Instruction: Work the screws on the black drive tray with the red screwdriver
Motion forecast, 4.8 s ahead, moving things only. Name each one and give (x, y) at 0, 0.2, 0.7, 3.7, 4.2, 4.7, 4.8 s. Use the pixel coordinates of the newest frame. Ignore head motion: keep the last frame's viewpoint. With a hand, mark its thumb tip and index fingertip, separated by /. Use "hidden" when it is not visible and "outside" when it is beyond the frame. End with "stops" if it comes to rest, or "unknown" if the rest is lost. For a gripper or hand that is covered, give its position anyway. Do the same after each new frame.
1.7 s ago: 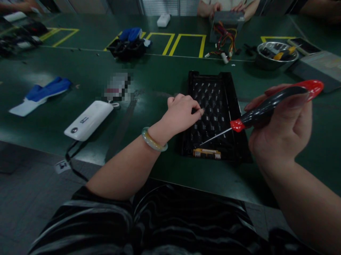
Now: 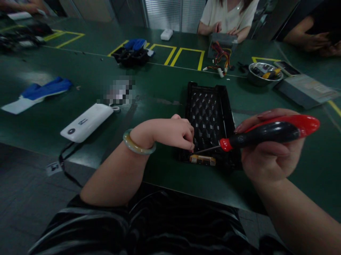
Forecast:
red and black screwdriver: (257, 136) (259, 136) (257, 137) (230, 123) (233, 127) (235, 127) (251, 114)
left hand: (194, 147)/(188, 152) (195, 148)/(188, 152) (195, 147)/(188, 151) (193, 148)/(197, 137) (195, 149)/(191, 150) (192, 148)/(192, 147) (193, 150)/(192, 152)
right hand: (277, 147)/(270, 114) (276, 150)/(270, 115) (274, 151)/(271, 116) (218, 144)/(213, 98) (212, 158)/(215, 114) (221, 146)/(224, 109) (237, 131)/(246, 96)

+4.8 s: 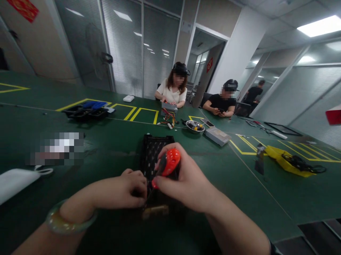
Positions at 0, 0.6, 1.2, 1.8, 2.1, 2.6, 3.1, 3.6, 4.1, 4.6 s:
red and black screwdriver: (164, 169) (178, 155) (174, 158) (173, 156) (172, 156) (171, 155) (172, 156) (180, 158) (173, 165) (170, 166)
left hand: (144, 203)/(143, 205) (155, 184)/(158, 184) (164, 184)/(164, 182) (162, 182)/(160, 182) (161, 182)/(160, 182) (167, 202)/(166, 203) (167, 200)/(165, 200) (166, 199)/(166, 202) stops
right hand: (158, 181)/(160, 159) (174, 162)/(176, 151) (172, 165)/(173, 154) (171, 164)/(172, 154) (171, 164)/(172, 154) (171, 163)/(172, 154) (172, 163)/(172, 154) (177, 159)/(177, 150) (169, 173)/(169, 163) (164, 179)/(168, 162)

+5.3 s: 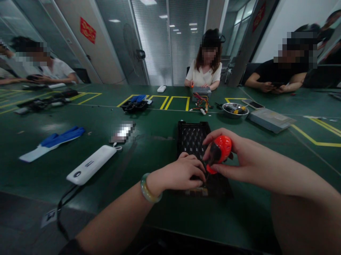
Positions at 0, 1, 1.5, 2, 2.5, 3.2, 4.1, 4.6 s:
red and black screwdriver: (216, 155) (219, 143) (218, 142) stops
left hand: (204, 184)/(203, 185) (200, 169)/(203, 170) (193, 162)/(194, 162) (193, 167)/(196, 168) (193, 161)/(195, 160) (202, 162)/(203, 162) (200, 161)/(201, 159) (209, 180)/(209, 182)
right hand: (215, 167)/(206, 147) (215, 150)/(215, 138) (214, 151)/(214, 139) (215, 150)/(214, 138) (215, 151)/(213, 139) (214, 150)/(214, 139) (215, 150)/(214, 140) (214, 150)/(213, 137)

